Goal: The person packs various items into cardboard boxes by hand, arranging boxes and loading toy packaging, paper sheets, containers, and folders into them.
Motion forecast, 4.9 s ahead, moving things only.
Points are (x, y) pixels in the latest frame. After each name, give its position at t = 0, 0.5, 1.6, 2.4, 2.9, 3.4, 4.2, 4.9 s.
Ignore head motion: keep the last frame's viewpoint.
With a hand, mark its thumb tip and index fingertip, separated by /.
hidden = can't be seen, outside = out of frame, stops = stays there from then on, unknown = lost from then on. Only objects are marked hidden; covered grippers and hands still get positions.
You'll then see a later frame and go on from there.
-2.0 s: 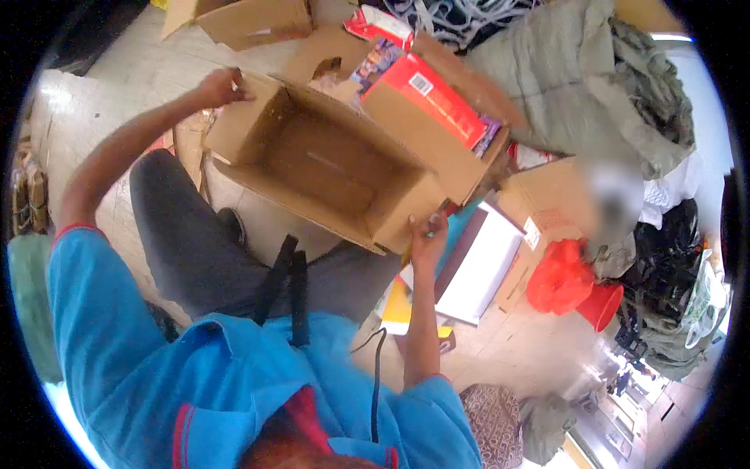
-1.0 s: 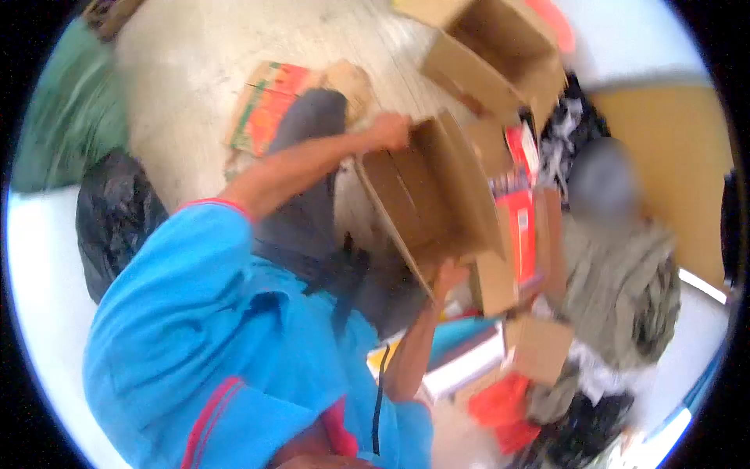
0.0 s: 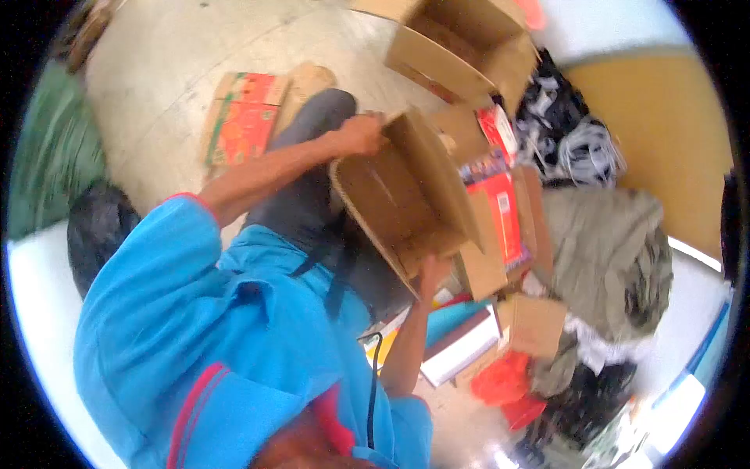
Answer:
small cardboard box with vent holes: (404, 197) (421, 203) (424, 201) (416, 202) (432, 198) (448, 194) (405, 187) (399, 193)
flattened orange and green carton: (244, 117) (246, 122) (219, 74) stops
torn brown cardboard sheet: (307, 84) (307, 84) (307, 84) (245, 115) (370, 143) (399, 213) (396, 190) (397, 188)
left hand: (381, 138)/(378, 124) (226, 151)/(220, 160) (221, 151)/(220, 166) (209, 136)/(207, 130) (205, 66)/(212, 37) (383, 157)/(391, 134) (375, 148)/(371, 130) (364, 154)/(367, 148)
right hand: (434, 252)/(443, 243) (435, 246)/(444, 240) (434, 246)/(446, 239) (434, 247)/(446, 241) (437, 251)/(443, 248) (433, 260)/(437, 258) (439, 245)/(443, 248) (429, 238)/(438, 243)

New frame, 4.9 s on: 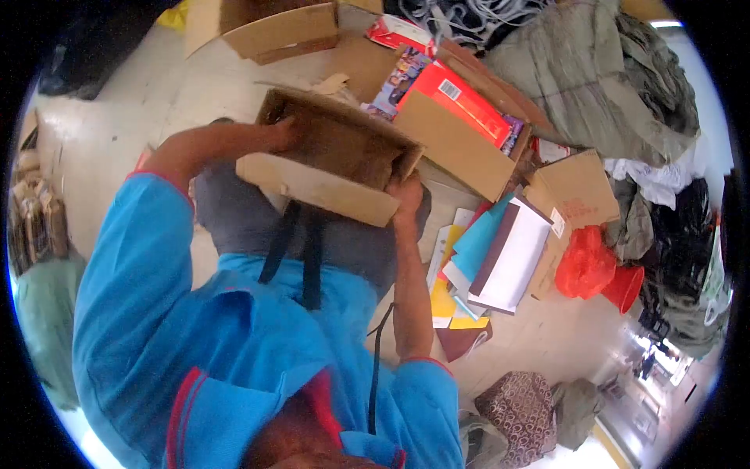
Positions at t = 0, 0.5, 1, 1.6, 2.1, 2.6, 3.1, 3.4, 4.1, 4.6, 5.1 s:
small cardboard box with vent holes: (330, 155) (329, 161) (333, 157) (285, 142) (280, 129) (296, 128) (291, 123) (300, 130) (292, 131) (283, 129) (279, 125)
torn brown cardboard sheet: (340, 150) (328, 177) (329, 160) (280, 138) (273, 135) (303, 131) (290, 129) (295, 132) (160, 122) stops
left hand: (288, 146)/(290, 138) (277, 154)/(277, 148) (287, 144)/(284, 139) (269, 183)/(268, 174) (272, 160)/(267, 154) (237, 128)/(234, 123) (226, 126)/(223, 125) (234, 187)/(238, 169) (209, 154)/(219, 140) (243, 186)/(247, 147) (251, 185)/(261, 137)
right hand: (388, 174)/(405, 172) (392, 182)/(403, 178) (397, 174)/(404, 171) (367, 155)/(377, 154) (311, 148)/(326, 148) (340, 174)/(343, 165) (329, 171)/(336, 164) (329, 173)/(337, 169) (297, 199)/(291, 172) (311, 188)/(299, 165) (309, 201)/(298, 161)

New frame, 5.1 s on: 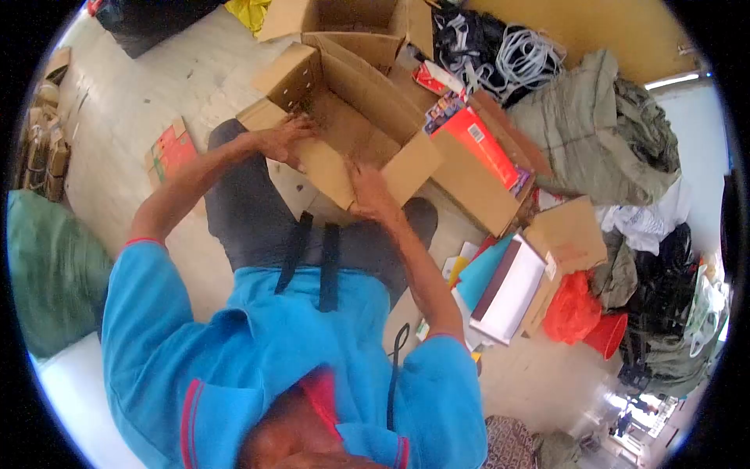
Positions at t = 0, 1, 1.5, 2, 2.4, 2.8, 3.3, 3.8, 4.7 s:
small cardboard box with vent holes: (340, 123) (292, 106) (289, 101) (274, 87) (277, 81) (284, 87) (250, 102) (249, 101) (247, 112)
large open cardboard box: (352, 23) (352, 23) (352, 23) (352, 23) (352, 23) (352, 23) (352, 23) (352, 23) outside
left hand: (297, 170)/(318, 130) (264, 131)/(274, 122) (256, 124)/(261, 119) (242, 119)/(245, 117) (245, 119)/(247, 115) (240, 126)/(244, 123) (216, 142)/(219, 142) (218, 140)/(221, 137) (217, 143)/(215, 141)
right hand: (348, 199)/(349, 159) (309, 179)/(312, 159) (311, 160)/(309, 148) (292, 154)/(291, 132) (309, 119)/(314, 88) (346, 86)/(344, 105) (304, 105)/(308, 128) (296, 118)/(300, 132) (449, 18)/(458, 9)

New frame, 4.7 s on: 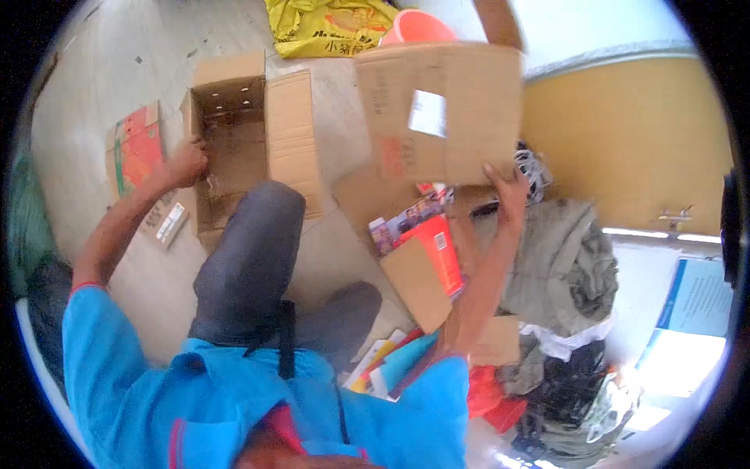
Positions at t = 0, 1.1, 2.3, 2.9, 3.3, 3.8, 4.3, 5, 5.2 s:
small cardboard box with vent holes: (238, 150) (176, 108) (166, 93) stops
large open cardboard box: (439, 111) (370, 139) (333, 122) (331, 108) (336, 112) (305, 84) (326, 113) stops
wide cardboard box of paper packaging: (416, 252) (416, 252) (435, 278) (424, 266) stops
flat red package with barcode: (437, 250) (437, 250) (437, 250) (428, 259) (443, 274) (402, 162) (350, 111) (357, 130) (347, 124)
left hand: (195, 172)/(194, 168) (134, 136)/(146, 122) (324, 172)/(334, 164) (318, 160)/(325, 149) (330, 172)/(338, 161) (329, 175)/(340, 157) (300, 86)/(283, 87) (317, 143)/(327, 123) (338, 117)/(343, 96)
right hand: (486, 168)/(497, 157) (380, 215)/(389, 202) (408, 314)/(424, 310) (425, 289)/(430, 291) (444, 311)/(441, 309) (448, 239)/(445, 236) (374, 158)/(387, 172) (369, 144)/(371, 149) (363, 142)/(362, 146)

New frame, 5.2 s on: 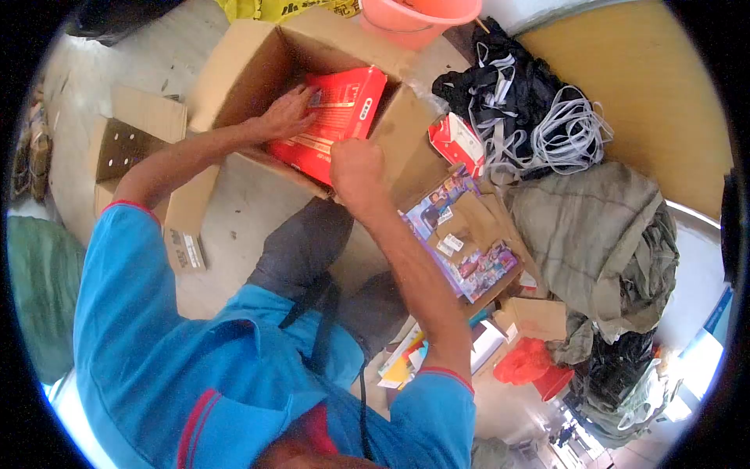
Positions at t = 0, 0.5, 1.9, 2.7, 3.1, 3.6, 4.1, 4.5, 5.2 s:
large open cardboard box: (311, 103) (311, 103) (314, 122) (318, 120) (310, 116) stops
flat red package with barcode: (330, 120) (329, 124) (315, 129) (325, 112) (322, 114) (308, 124) (311, 162) stops
small red and white carton: (457, 143) (457, 143) (457, 143) (457, 143) (456, 141) (471, 145) (314, 106) (305, 120) (286, 112)
left hand: (317, 117)/(317, 86) (348, 125)/(360, 87) (362, 132)/(360, 122) (369, 133)/(368, 124) (370, 129)/(369, 119) (367, 118)/(366, 107) (304, 108)/(314, 99) (286, 113)/(282, 103) (305, 160)/(318, 132)
right hand: (342, 153)/(344, 155) (328, 159)/(327, 161) (311, 175)/(316, 170) (309, 175)/(313, 152) (450, 120)/(473, 125) (470, 144)/(472, 142) (319, 145)/(316, 105) (287, 175)/(294, 158) (460, 236)/(470, 242)

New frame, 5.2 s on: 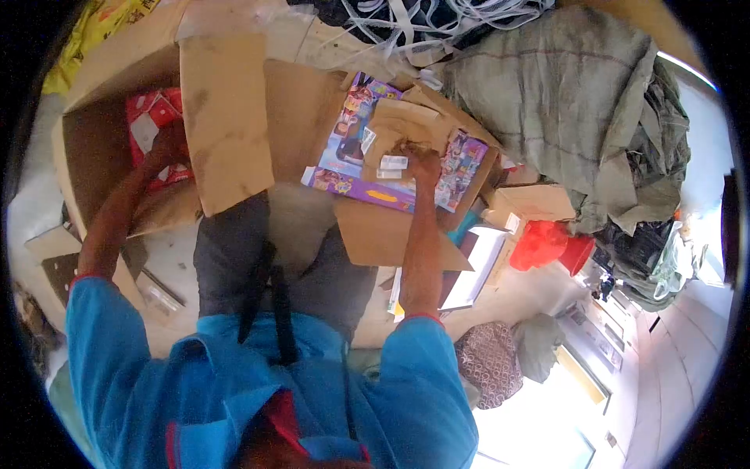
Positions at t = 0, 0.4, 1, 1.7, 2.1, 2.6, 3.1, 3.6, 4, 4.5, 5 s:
flattened purple toy package: (387, 150) (387, 150) (378, 154) (394, 156) (426, 171) (412, 164) (281, 196) (182, 161) (267, 195) (239, 225) (231, 244)
small flattened brown box with white labels: (401, 141) (388, 161) (458, 195) (463, 230) (467, 238) (466, 234) (449, 225) (333, 206) hidden hidden hidden
left hand: (193, 160)/(191, 122) (185, 152)/(186, 128) (334, 199)/(331, 171) (341, 178)/(325, 165) (399, 234)/(395, 213) (394, 210)/(368, 172) (140, 323)/(88, 285) (84, 303)/(68, 276) (161, 337)/(135, 306) (167, 364)/(135, 323) (180, 395)/(151, 362)
right hand: (403, 147)/(421, 147) (400, 165)/(419, 157) (433, 226)/(455, 212) (462, 247)/(461, 239) (466, 255)/(466, 241) (465, 257)/(466, 242) (455, 248)/(459, 240) (349, 201)/(353, 189) (378, 234)/(370, 218) (364, 315)/(368, 269) (326, 295)/(361, 252)

